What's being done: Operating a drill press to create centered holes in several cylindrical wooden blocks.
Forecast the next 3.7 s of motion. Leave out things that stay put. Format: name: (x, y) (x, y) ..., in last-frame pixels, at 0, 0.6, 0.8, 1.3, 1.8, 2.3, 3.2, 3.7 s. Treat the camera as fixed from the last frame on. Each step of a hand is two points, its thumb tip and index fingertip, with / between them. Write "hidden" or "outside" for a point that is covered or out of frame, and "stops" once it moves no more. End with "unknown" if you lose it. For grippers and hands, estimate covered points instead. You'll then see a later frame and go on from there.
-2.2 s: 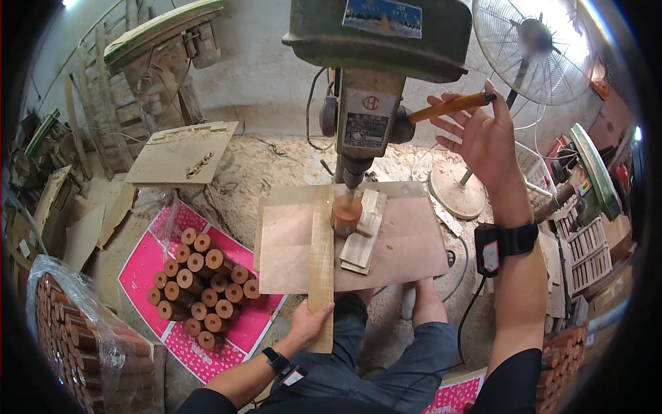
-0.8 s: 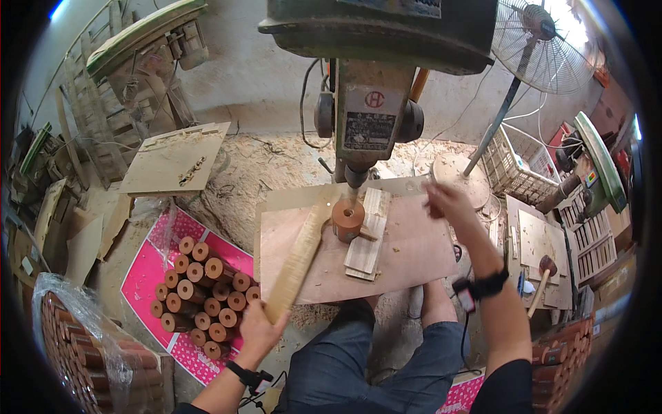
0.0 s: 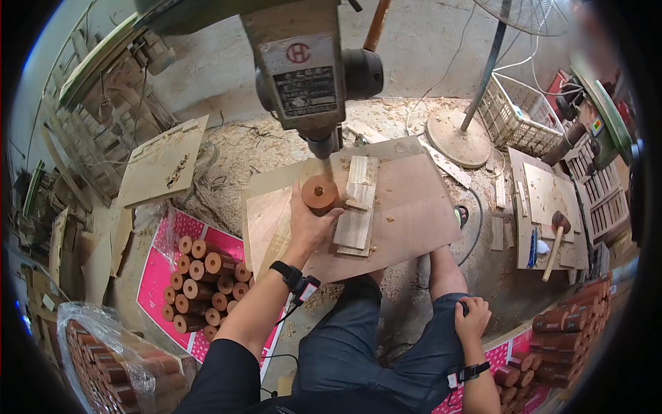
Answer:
cylindrical wooden block: (320, 196) (328, 190) stops
long flat wooden slat: (277, 244) (277, 244) (277, 244) (277, 244) (316, 260) stops
left hand: (335, 213)/(312, 186) (344, 209)/(319, 189) (341, 210)/(319, 191) (314, 222)/(301, 205) (331, 311)/(326, 322) (332, 303)/(334, 303) (334, 304)/(329, 301) (331, 303)/(327, 301)
right hand: (460, 306)/(464, 302) (460, 306)/(462, 304) (460, 305)/(462, 303) (461, 305)/(463, 303) (457, 280)/(459, 276) (402, 230)/(406, 220) (332, 215)/(352, 186) (323, 210)/(353, 177)

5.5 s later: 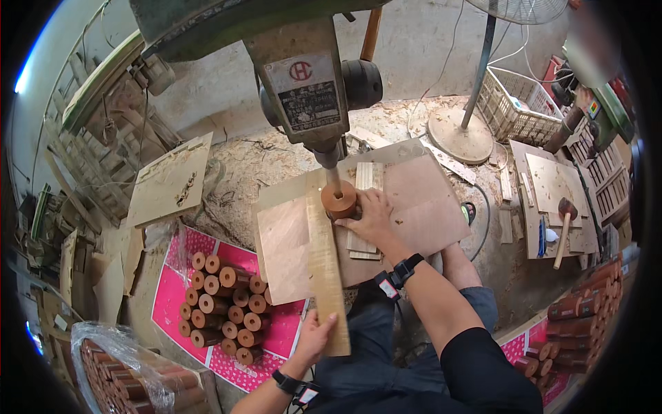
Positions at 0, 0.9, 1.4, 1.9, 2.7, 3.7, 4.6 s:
long flat wooden slat: (325, 269) (329, 265) (333, 263) (335, 262) (333, 263) (342, 256) (329, 270)
orange drill press feed handle: (371, 34) (370, 40) (373, 42) (417, 79) (396, 145) (434, 119) (366, 55)
left hand: (336, 313)/(333, 310) (342, 314)/(339, 311) (350, 312)/(346, 309) (352, 312)/(347, 309) (350, 311)/(346, 308) (357, 309)/(347, 302) (246, 66)/(261, 64)
right hand: (338, 225)/(353, 193) (384, 16)/(378, 23) outside/(380, 7) (461, 52)/(424, 66) (412, 167)/(403, 182) (420, 147)/(417, 131) (467, 304)/(474, 296)

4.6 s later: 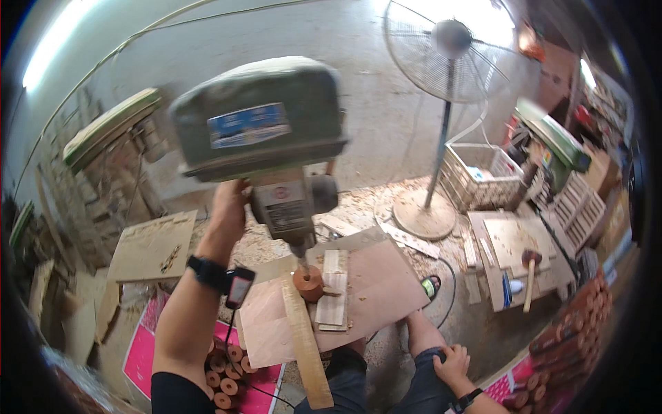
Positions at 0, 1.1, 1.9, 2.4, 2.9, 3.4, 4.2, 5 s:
long flat wooden slat: (303, 341) (303, 341) (303, 341) (314, 331) (313, 331) (308, 334) stops
orange drill press feed handle: (330, 166) (330, 166) hidden hidden hidden (344, 146) (368, 218) (354, 219)
left hand: (239, 169)/(249, 167) (242, 167)/(251, 164) (258, 316)/(254, 312) (332, 372)/(333, 374) (332, 372)/(329, 370) (328, 374)/(330, 374) stops
right hand: (436, 360)/(441, 353) (435, 354)/(438, 352) (441, 352)/(444, 349) (442, 351)/(445, 349) (432, 280)/(435, 279) (347, 114)/(337, 114) (396, 222)/(374, 207) (354, 237)/(354, 231)

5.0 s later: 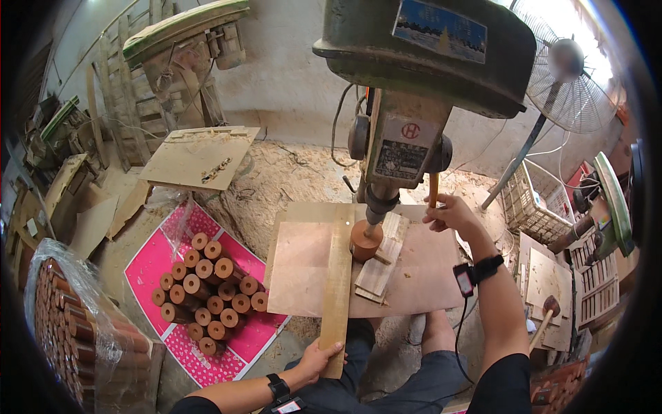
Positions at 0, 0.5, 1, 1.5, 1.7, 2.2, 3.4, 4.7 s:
cylindrical wooden block: (365, 240) (365, 240) (365, 240) (365, 240) (365, 240) (365, 240) (365, 240) (409, 371)
long flat wooden slat: (336, 291) (338, 291) (342, 290) (338, 291) (336, 291) (340, 289) (298, 256) (289, 251)
orange drill press feed handle: (433, 190) (456, 127) (473, 123) (455, 128) (450, 129) (441, 206) (451, 113) hidden
left hand: (340, 343)/(340, 343) (343, 343)/(341, 342) (345, 342)/(342, 339) (343, 342)/(340, 340) (341, 343)/(339, 340) (342, 344)/(340, 340) (249, 299)/(225, 272) (396, 398)/(421, 364)
right hand: (429, 209)/(428, 203) (468, 98)/(455, 96) (522, 91)/(509, 81) (475, 89)/(474, 77) (451, 107)/(443, 110) (447, 217)/(433, 235) (487, 280)/(492, 279) (411, 399)/(451, 370)

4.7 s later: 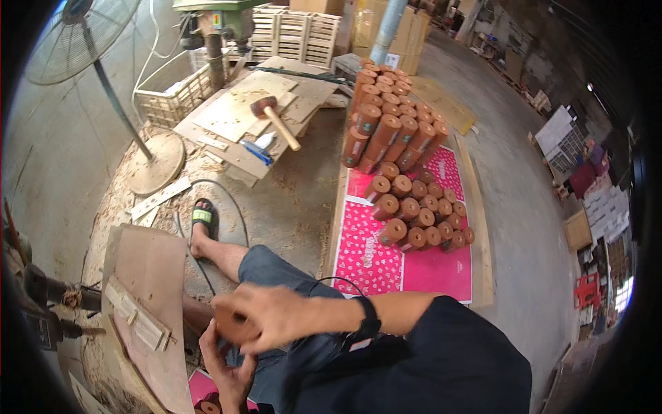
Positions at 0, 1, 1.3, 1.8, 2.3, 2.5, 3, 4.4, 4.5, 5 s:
cylindrical wooden block: outside outside outside outside outside outside outside (117, 334) stops
long flat wooden slat: (132, 375) (132, 375) (132, 375) (132, 375) (132, 375) (132, 375) (132, 375) (132, 375) (132, 375) (173, 375)
left hand: (256, 350)/(216, 323) (238, 409)/(231, 411) outside outside outside outside (166, 407)/(141, 402) (138, 339)/(118, 335) (137, 357)/(118, 359) (210, 404)/outside
right hand: (250, 345)/(220, 300) (369, 230)/(372, 216) (306, 225)/(304, 214) (254, 249)/(248, 232) (261, 246)/(256, 231) (270, 241)/(261, 228) (267, 257)/(259, 244) (266, 262)/(260, 250) (266, 262)/(260, 250) (253, 258)/(247, 246)

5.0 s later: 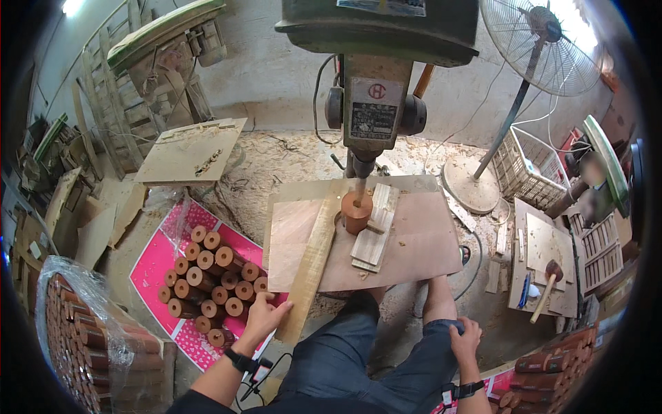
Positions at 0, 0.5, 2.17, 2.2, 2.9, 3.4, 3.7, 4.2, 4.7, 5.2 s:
long flat wooden slat: (311, 263) (335, 267) (336, 267) (336, 266) (337, 265) (336, 268) (335, 269) (338, 267) (337, 265) (310, 248)
orange drill press feed handle: (423, 81) (423, 81) (432, 105) (434, 99) (445, 88) (443, 119) (441, 138) (437, 166) (439, 86) (433, 84)
left hand: (293, 306)/(269, 298) (343, 308)/(341, 306) (346, 308)/(344, 304) (346, 308)/(344, 304) (346, 308)/(342, 306) (345, 309)/(341, 306) (343, 309)/(340, 305) (346, 308)/(341, 305) (345, 309)/(339, 307) (287, 310)/(270, 284)
right hand: (453, 329)/(462, 320) (468, 153)/(465, 149) (427, 110)/(420, 100) (429, 98)/(422, 89) (481, 74)/(471, 51) (436, 59)/(433, 53) (418, 111)/(407, 121) (442, 198)/(446, 197) (462, 55)/(454, 57) (449, 195)/(449, 185)

